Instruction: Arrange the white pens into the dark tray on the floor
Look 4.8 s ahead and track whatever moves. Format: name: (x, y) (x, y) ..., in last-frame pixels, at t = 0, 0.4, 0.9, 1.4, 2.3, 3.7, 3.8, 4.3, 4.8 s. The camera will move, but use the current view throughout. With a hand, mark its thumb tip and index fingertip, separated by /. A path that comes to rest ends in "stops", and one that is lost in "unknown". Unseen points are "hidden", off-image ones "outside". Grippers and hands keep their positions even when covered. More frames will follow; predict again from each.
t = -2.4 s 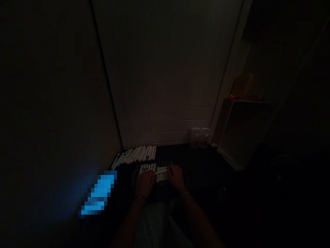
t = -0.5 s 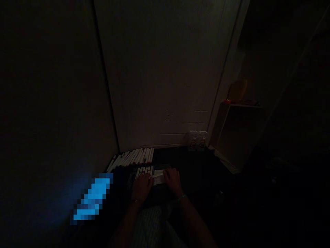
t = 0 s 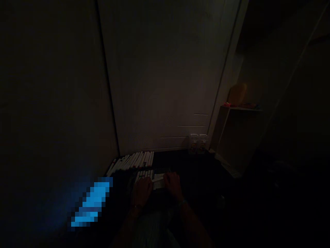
white pen: (158, 179) (158, 180) (159, 179) (163, 172) (152, 184) (160, 183) (160, 183) (166, 178) (171, 175)
left hand: (152, 183)/(152, 184) (152, 182)/(152, 182) (152, 182)/(152, 179) (152, 182)/(153, 178) (156, 185)/(156, 178) (152, 186)/(153, 179) (152, 186)/(154, 179) (157, 185)/(157, 184) (157, 185)/(157, 179)
right hand: (167, 176)/(165, 177) (166, 178)/(164, 177) (167, 179)/(165, 178) (170, 177)/(167, 179) (160, 188)/(160, 186) (162, 190)/(159, 180) (162, 187)/(159, 181) (175, 172)/(173, 174) (177, 172)/(175, 173)

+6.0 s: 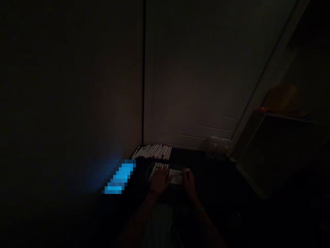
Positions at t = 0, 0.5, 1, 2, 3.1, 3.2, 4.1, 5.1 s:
left hand: (171, 177)/(170, 169) (172, 178)/(170, 170) (173, 177)/(170, 169) (171, 177)/(169, 170) (170, 176)/(171, 172) (170, 175)/(171, 171) (169, 176)/(170, 171) (158, 179)/(160, 171)

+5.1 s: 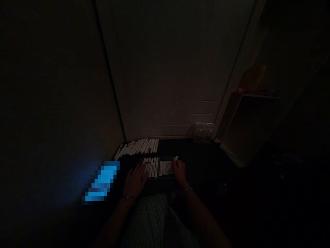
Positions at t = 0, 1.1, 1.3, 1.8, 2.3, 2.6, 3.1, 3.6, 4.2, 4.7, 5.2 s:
white pen: (172, 163) (173, 161) (172, 162) (169, 162) (169, 163) (171, 160) (170, 162) (166, 165) (161, 167) stops
left hand: (147, 174)/(148, 165) (165, 170)/(165, 163) (166, 171)/(165, 165) (163, 169)/(164, 165) (163, 169)/(164, 166) (157, 167)/(158, 161) (158, 171)/(160, 162) stops
right hand: (175, 160)/(173, 164) (177, 159)/(173, 162) (176, 159)/(171, 162) (175, 159)/(172, 163) (171, 160)/(170, 163) (174, 159)/(172, 160) (172, 160)/(171, 162) (167, 164)/(167, 165) (163, 169)/(165, 168) stops

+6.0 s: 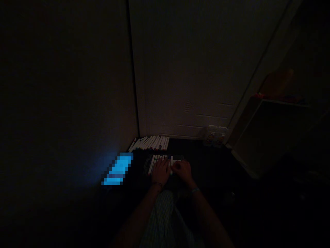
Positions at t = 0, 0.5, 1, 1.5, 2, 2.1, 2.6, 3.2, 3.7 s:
right hand: (173, 166)/(175, 167) (172, 168)/(175, 164) (172, 171)/(174, 165) (173, 171)/(174, 162) stops

